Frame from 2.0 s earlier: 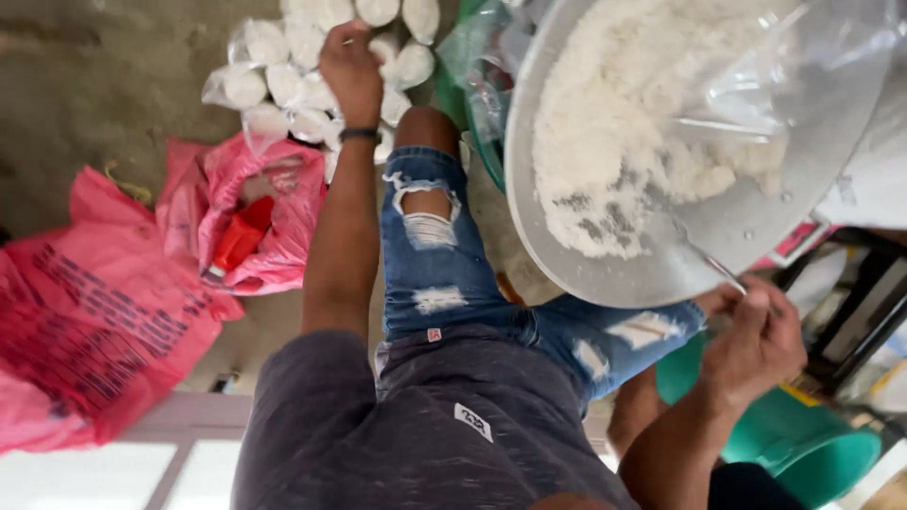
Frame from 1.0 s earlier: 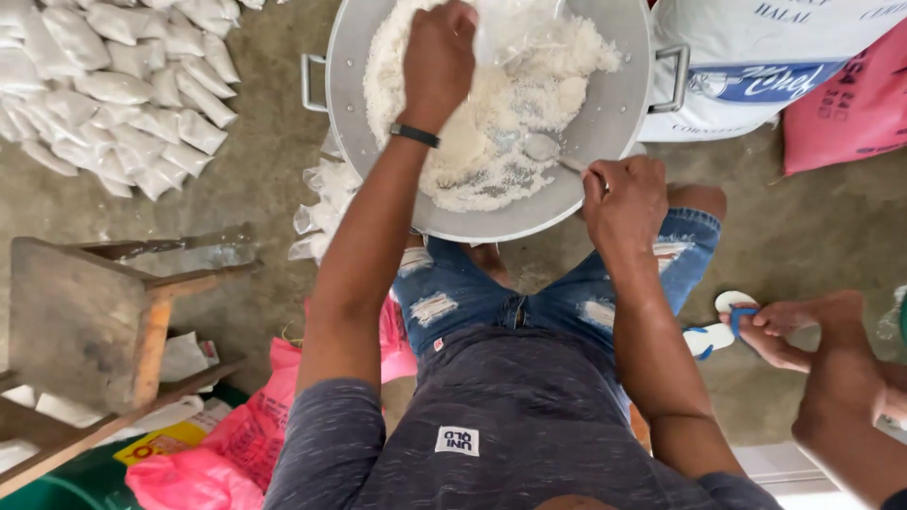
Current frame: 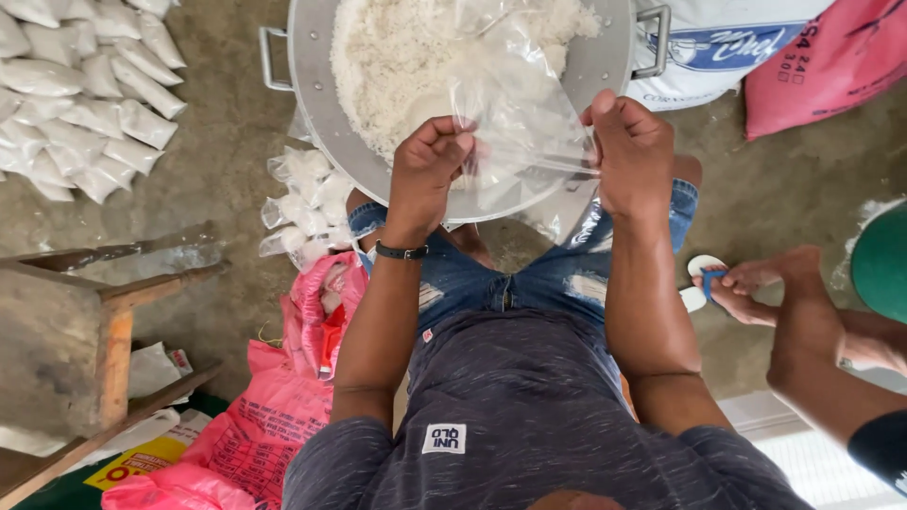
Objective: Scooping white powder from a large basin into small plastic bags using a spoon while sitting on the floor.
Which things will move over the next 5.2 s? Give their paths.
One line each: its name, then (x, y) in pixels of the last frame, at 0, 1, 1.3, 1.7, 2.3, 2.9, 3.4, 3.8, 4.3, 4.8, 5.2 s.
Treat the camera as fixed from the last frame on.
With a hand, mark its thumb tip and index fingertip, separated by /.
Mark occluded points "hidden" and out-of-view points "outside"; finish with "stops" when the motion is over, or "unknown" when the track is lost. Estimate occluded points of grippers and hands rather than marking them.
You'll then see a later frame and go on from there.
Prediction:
small clear plastic bag: (522, 127) (590, 181) (610, 188) (645, 226) (585, 265) (573, 208) (526, 232) (471, 165) (524, 161) (540, 178) (537, 154)
left hand: (470, 139)/(470, 123) (481, 139)/(504, 142) (492, 153)/(524, 152) (529, 196)/(533, 182) (576, 215)/(575, 253) (549, 267)/(529, 253) (507, 248)/(506, 197) (475, 200)/(471, 178) (496, 196)/(498, 170) (500, 193)/(501, 155) (485, 160)/(476, 132)
right hand: (609, 92)/(586, 123) (745, 169)/(675, 188) (790, 191)/(721, 204) (817, 192)/(765, 209) (559, 281)/(590, 243) (586, 231)/(605, 240) (545, 235)/(534, 208) (486, 206)/(481, 205) (539, 135)/(548, 135) (543, 168)/(537, 150) (546, 135)/(546, 122)

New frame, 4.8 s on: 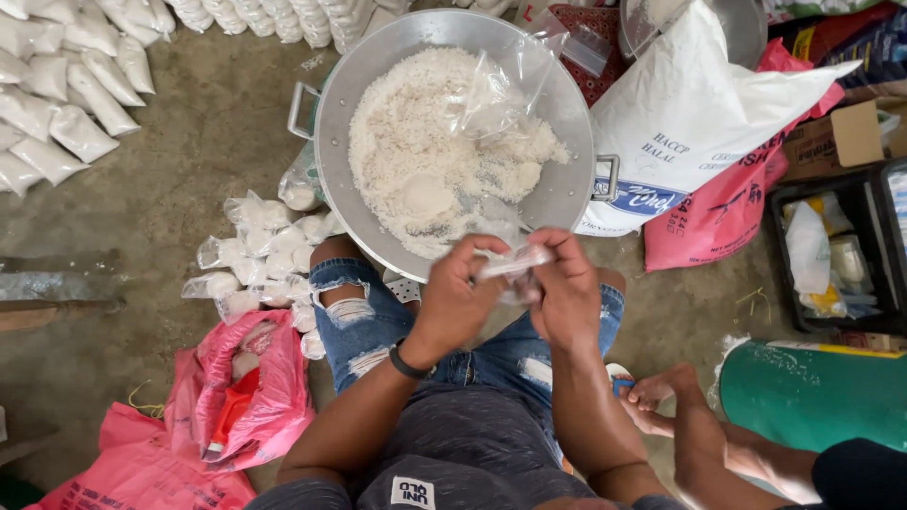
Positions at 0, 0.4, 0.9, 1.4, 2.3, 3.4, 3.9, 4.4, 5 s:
small clear plastic bag: (513, 266) (511, 244) (505, 271) (495, 250) (524, 235) (489, 244) (480, 233) (453, 215) (464, 227)
left hand: (495, 278)/(499, 246) (487, 248)/(481, 223) (498, 260)/(492, 238) (474, 247)/(470, 213) (510, 262)/(506, 251) (463, 255)/(479, 257) (455, 243)/(462, 231) (428, 231)/(439, 219) (435, 236)/(444, 227)
right hand: (530, 261)/(527, 245) (540, 236)/(541, 225) (518, 247)/(517, 230) (507, 260)/(523, 256) (525, 281)/(541, 259) (505, 248)/(504, 233) (511, 234)/(520, 229) (542, 235)/(550, 230) (492, 216)/(496, 209)

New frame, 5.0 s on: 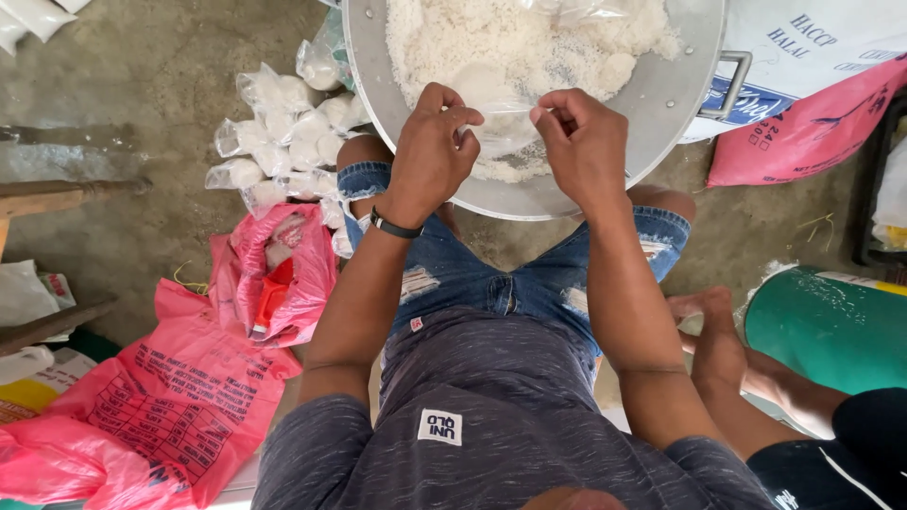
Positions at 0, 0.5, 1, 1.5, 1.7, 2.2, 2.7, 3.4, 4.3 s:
metal spoon: (580, 123) (574, 127) (542, 91) (558, 67) (577, 77) (535, 140) (575, 87) (565, 113) (545, 103)
small clear plastic bag: (502, 125) (484, 110) (485, 112) (486, 114) (486, 113) (487, 118) (484, 118) (485, 114) (476, 120)
left hand: (465, 134)/(477, 123) (454, 119)/(454, 90) (456, 125)/(457, 95) (462, 129)/(461, 95) (464, 132)/(463, 101) (466, 137)/(463, 105) (462, 143)/(460, 109) stops
right hand: (540, 114)/(545, 105) (605, 142)/(607, 144) (552, 98)/(550, 84) (581, 57)/(566, 50) (624, 70)/(608, 64) (558, 135)/(547, 126) (619, 87)/(605, 76) (619, 108)/(605, 98) (602, 95)/(589, 87)

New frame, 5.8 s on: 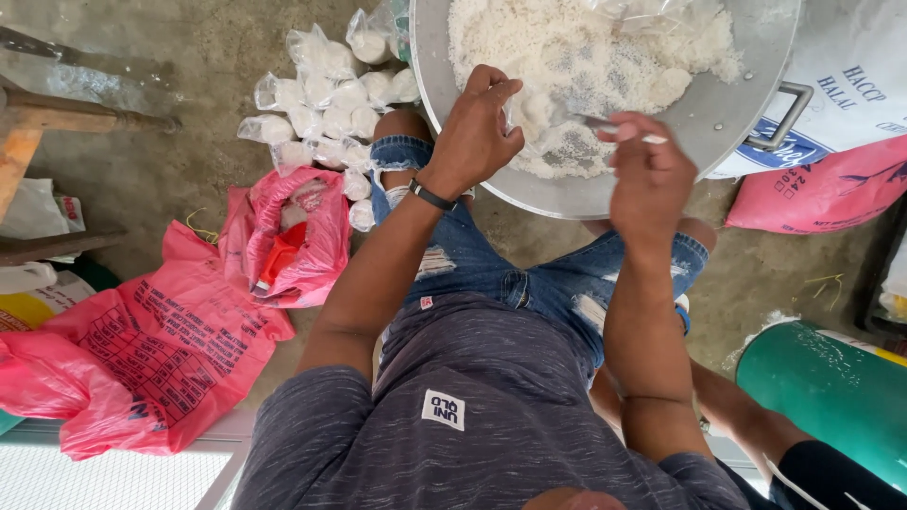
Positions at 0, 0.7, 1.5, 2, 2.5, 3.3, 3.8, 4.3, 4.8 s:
metal spoon: (595, 123) (588, 71) (620, 115) (609, 99) (612, 70) (630, 56) (633, 74) (602, 96) (599, 56)
right hand: (622, 126)/(614, 117) (625, 68)/(613, 60) (664, 122)/(654, 111) (643, 114)/(641, 99) (647, 72)/(634, 66) (669, 60)/(657, 51) (677, 80)/(665, 70) (634, 105)/(635, 94) (636, 59)/(624, 49)

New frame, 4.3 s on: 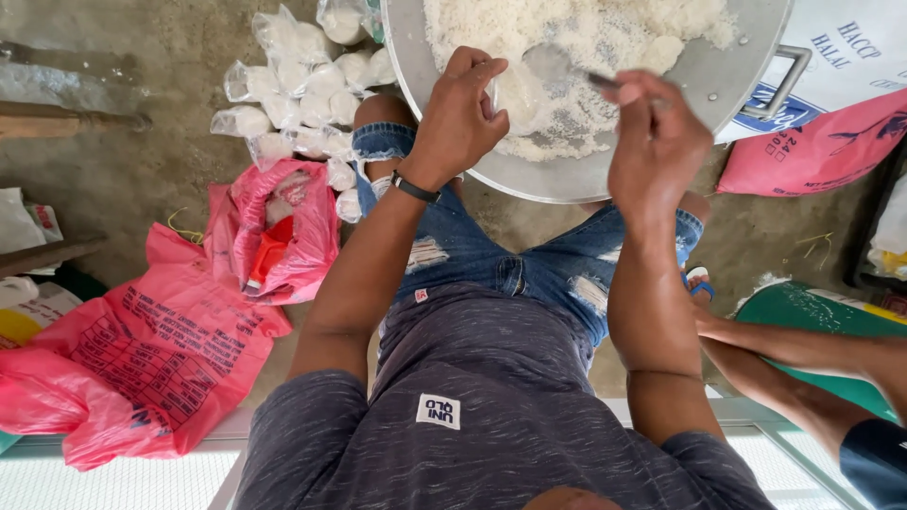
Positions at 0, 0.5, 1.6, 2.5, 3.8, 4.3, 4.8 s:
metal spoon: (590, 76) (583, 32) (580, 42) (578, 30) (598, 37) (563, 100) (586, 87)
right hand: (624, 83)/(624, 72) (622, 32)/(609, 22) (630, 45)/(618, 33) (614, 29)/(602, 21) (650, 38)/(636, 27) (588, 115)/(589, 101) (627, 97)/(621, 91)

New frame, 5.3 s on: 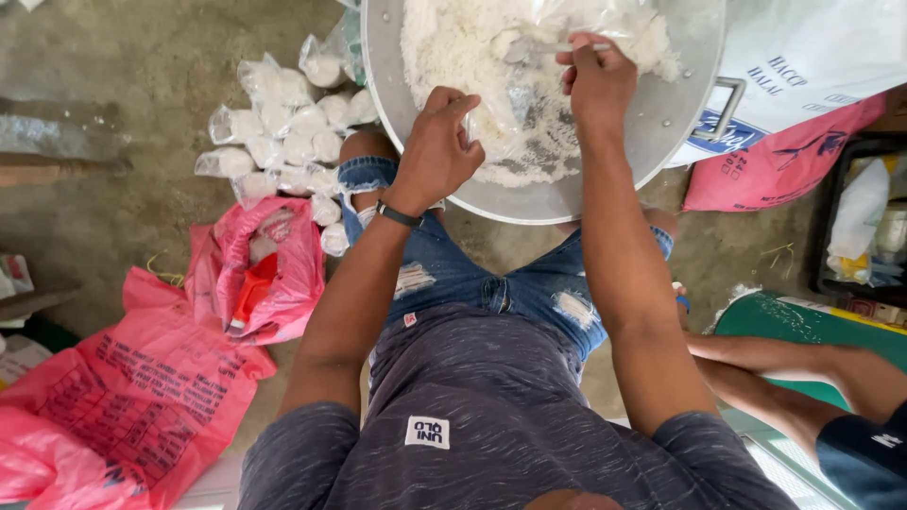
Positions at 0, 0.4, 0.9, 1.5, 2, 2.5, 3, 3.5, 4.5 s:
metal spoon: (550, 47) (581, 101) (561, 58) (541, 51) (593, 67) (589, 85) (596, 84) (589, 95) (557, 120)
right hand: (585, 44)/(573, 37) (622, 101)/(610, 92) (599, 67)/(588, 58) (568, 51)/(556, 44) (626, 65)/(611, 56) (630, 77)/(618, 73) (630, 85)/(621, 82) (631, 95)/(620, 88) (601, 117)/(595, 111)

